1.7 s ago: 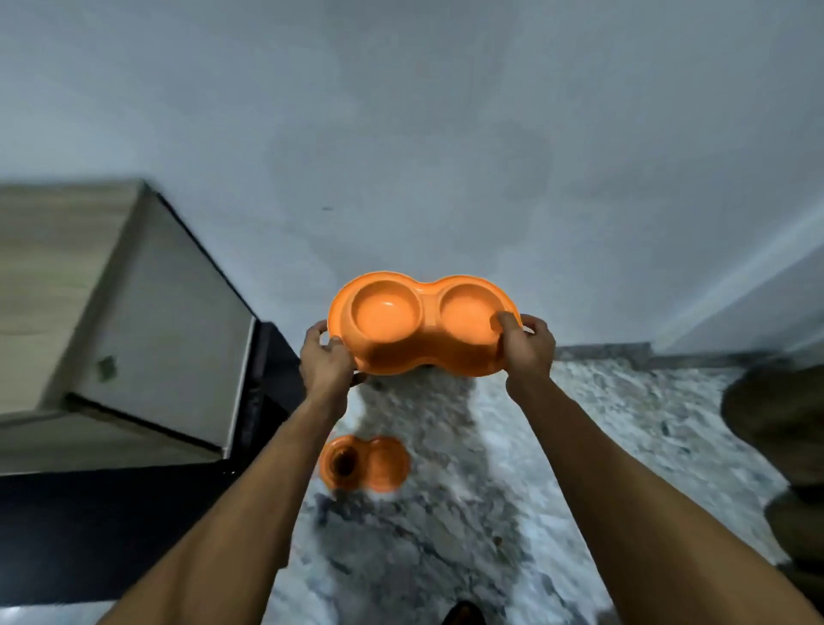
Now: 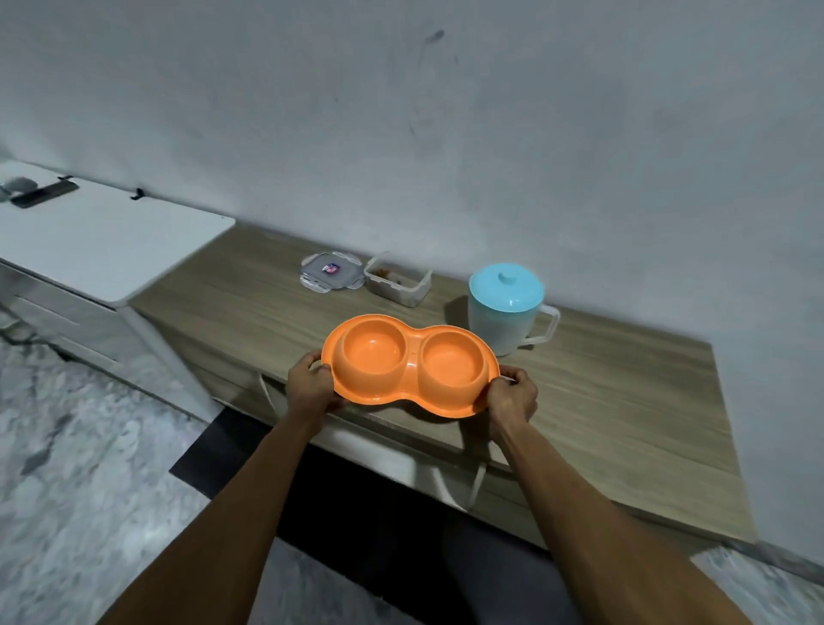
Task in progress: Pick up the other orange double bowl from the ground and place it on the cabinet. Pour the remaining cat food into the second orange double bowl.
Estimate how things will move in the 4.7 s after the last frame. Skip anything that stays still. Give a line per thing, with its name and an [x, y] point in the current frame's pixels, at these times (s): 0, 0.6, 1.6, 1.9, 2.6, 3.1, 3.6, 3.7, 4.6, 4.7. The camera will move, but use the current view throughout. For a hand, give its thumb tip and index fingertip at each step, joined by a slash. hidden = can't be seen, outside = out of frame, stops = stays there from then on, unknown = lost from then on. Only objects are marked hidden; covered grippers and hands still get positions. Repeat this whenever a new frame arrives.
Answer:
orange double pet bowl: [411, 366] [395, 345] [394, 348] [382, 339] stops
clear plastic food container: [398, 281] [398, 281] [398, 281] [398, 281] [394, 268] [373, 275] [355, 281] [354, 283] [354, 278] [358, 271]
left hand: [329, 367]/[332, 356] [328, 330]/[331, 324] [326, 335]/[329, 326] [341, 320]/[334, 306] [352, 345]/[343, 304] stops
right hand: [496, 380]/[492, 368] [456, 360]/[454, 348] [443, 329]/[452, 332] [413, 276]/[423, 294] [411, 274]/[415, 277] [384, 281]/[394, 285] [362, 303]/[370, 293] [360, 306]/[369, 295] [363, 307]/[369, 293] [365, 297]/[379, 280]

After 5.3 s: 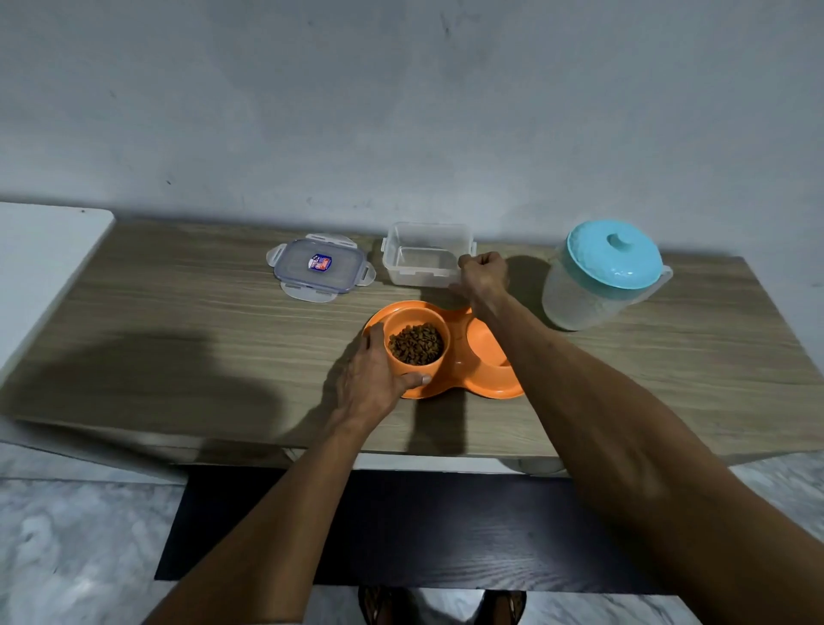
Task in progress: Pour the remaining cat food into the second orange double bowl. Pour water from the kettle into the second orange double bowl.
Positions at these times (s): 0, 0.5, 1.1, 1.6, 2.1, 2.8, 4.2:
water pitcher with blue lid: [603, 273] [603, 273] [603, 273] [600, 273] [584, 280] [572, 300] [568, 303]
left hand: [428, 377]/[385, 320] [433, 379]/[385, 323] [517, 378]/[472, 309] [520, 370]/[467, 308] [510, 375]/[465, 312] [505, 376]/[464, 312] [503, 375]/[464, 314]
right hand: [459, 258]/[466, 264] [484, 268]/[475, 275] [666, 310]/[649, 313] [648, 250]/[636, 266] [633, 246]/[632, 270] [591, 247]/[610, 279] [576, 242]/[611, 269]

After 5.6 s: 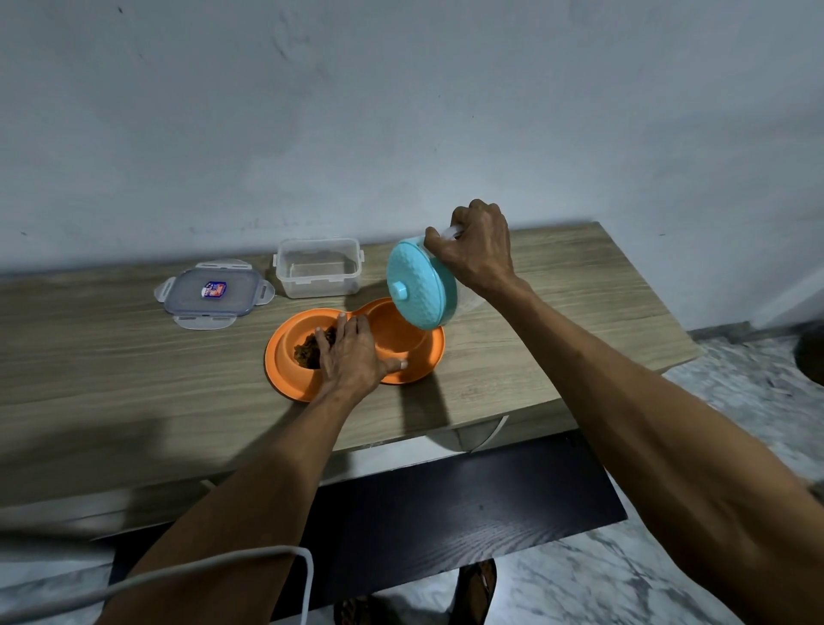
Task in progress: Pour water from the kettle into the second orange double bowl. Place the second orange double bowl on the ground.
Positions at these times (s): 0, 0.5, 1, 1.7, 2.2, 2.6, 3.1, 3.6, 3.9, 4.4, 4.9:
orange double pet bowl: [355, 349] [355, 349] [355, 349] [355, 349] [362, 348] [359, 348] [379, 353] [515, 364] [671, 378] outside outside
water pitcher with blue lid: [435, 281] [450, 278] [455, 255] [448, 251] stops
left hand: [407, 360]/[363, 313] [407, 360]/[363, 311] [406, 356]/[362, 310] [407, 358]/[363, 312] [309, 339]/[275, 339] [290, 342]/[267, 353] [312, 343]/[298, 357] [463, 355]/[442, 361] [638, 361]/[604, 366] outside outside
right hand: [428, 229]/[451, 242] [464, 232]/[483, 257] [490, 228]/[498, 247] [506, 230]/[489, 250] [446, 314]/[457, 313] [431, 311]/[439, 328] [453, 319]/[463, 331] [618, 340]/[611, 357] [819, 370]/[793, 385] outside outside

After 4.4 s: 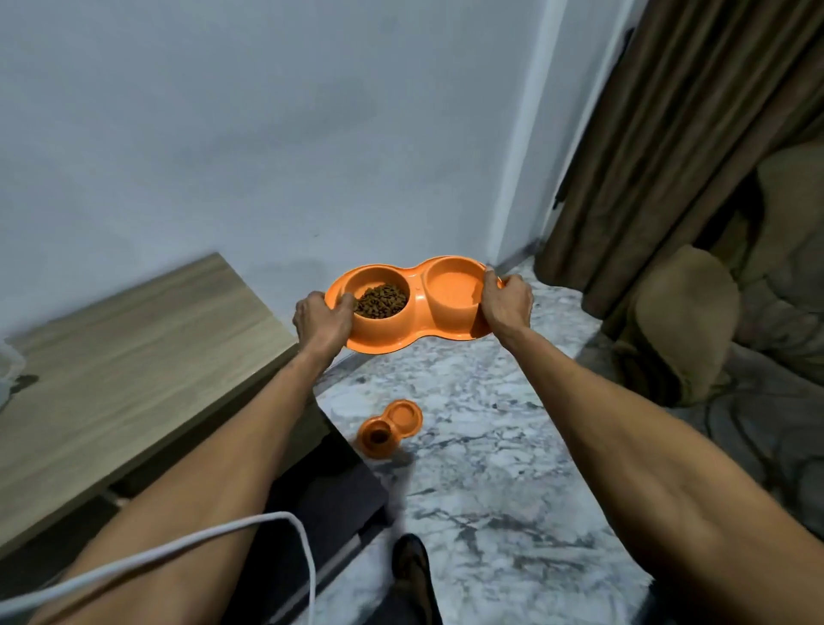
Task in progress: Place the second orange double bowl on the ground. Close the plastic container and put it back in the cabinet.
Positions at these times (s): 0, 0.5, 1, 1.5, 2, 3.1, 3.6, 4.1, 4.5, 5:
orange double pet bowl: [415, 303] [477, 270] [468, 295] [455, 358] [452, 383] [453, 393] stops
left hand: [348, 289]/[340, 310] [431, 262]/[423, 275] [444, 288]/[437, 304] [435, 366]/[432, 370] [436, 393]/[434, 399] [438, 375]/[425, 384] [405, 307]/[385, 324] [251, 355]/[212, 379] [42, 480]/outside outside
right hand: [493, 267]/[497, 286] [533, 242]/[533, 258] [500, 274]/[502, 285] [475, 336]/[476, 341] [469, 364]/[470, 368] [464, 357]/[466, 361] [421, 293]/[420, 298] [315, 316]/[316, 327] [154, 392]/[161, 401] outside

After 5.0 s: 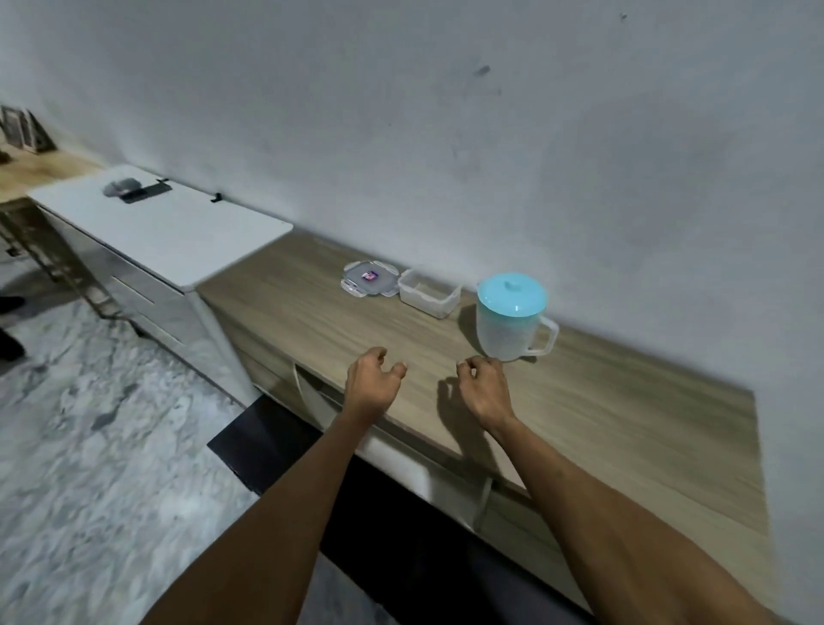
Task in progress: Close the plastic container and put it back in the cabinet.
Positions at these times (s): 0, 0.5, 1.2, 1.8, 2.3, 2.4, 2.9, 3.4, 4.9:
clip-on container lid with sticker: [371, 277] [371, 277] [372, 278] [375, 274] [393, 251] [411, 259] [439, 285] stops
left hand: [404, 363]/[384, 354] [364, 291]/[355, 289] [360, 285]/[366, 271] [363, 266]/[361, 261] [373, 237]/[374, 236] [390, 241]/[393, 242] [424, 259]/[428, 261] [421, 265]/[420, 257] [417, 282]/[416, 273]
right hand: [461, 365]/[457, 373] [423, 301]/[427, 305] [444, 293]/[453, 298] [445, 295]/[453, 300] [445, 291]/[449, 298] [453, 287]/[455, 294] [460, 289]/[457, 294] [458, 286]/[461, 295] [422, 278]/[460, 274]

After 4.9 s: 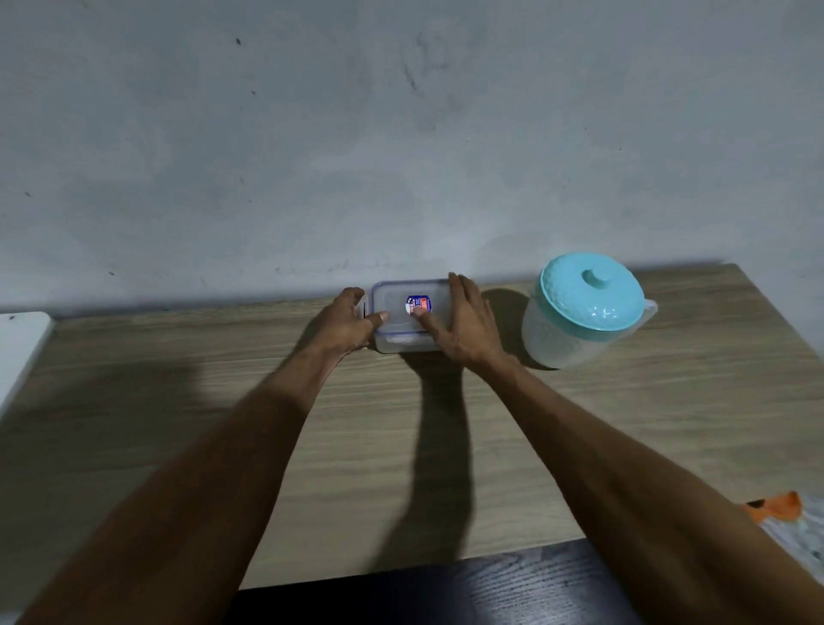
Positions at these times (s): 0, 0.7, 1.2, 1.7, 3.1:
clear plastic food container: [412, 320] [417, 320] [415, 332] [416, 437] [371, 518]
clip-on container lid with sticker: [415, 307] [417, 306] [414, 317] [417, 435] [369, 514]
left hand: [389, 315]/[362, 298] [382, 311]/[375, 317] [378, 322]/[378, 330] [353, 448]/[347, 466] [335, 556]/[317, 531]
right hand: [415, 313]/[451, 278] [447, 308]/[453, 312] [446, 318]/[452, 322] [467, 434]/[468, 423] [404, 520]/[416, 504]

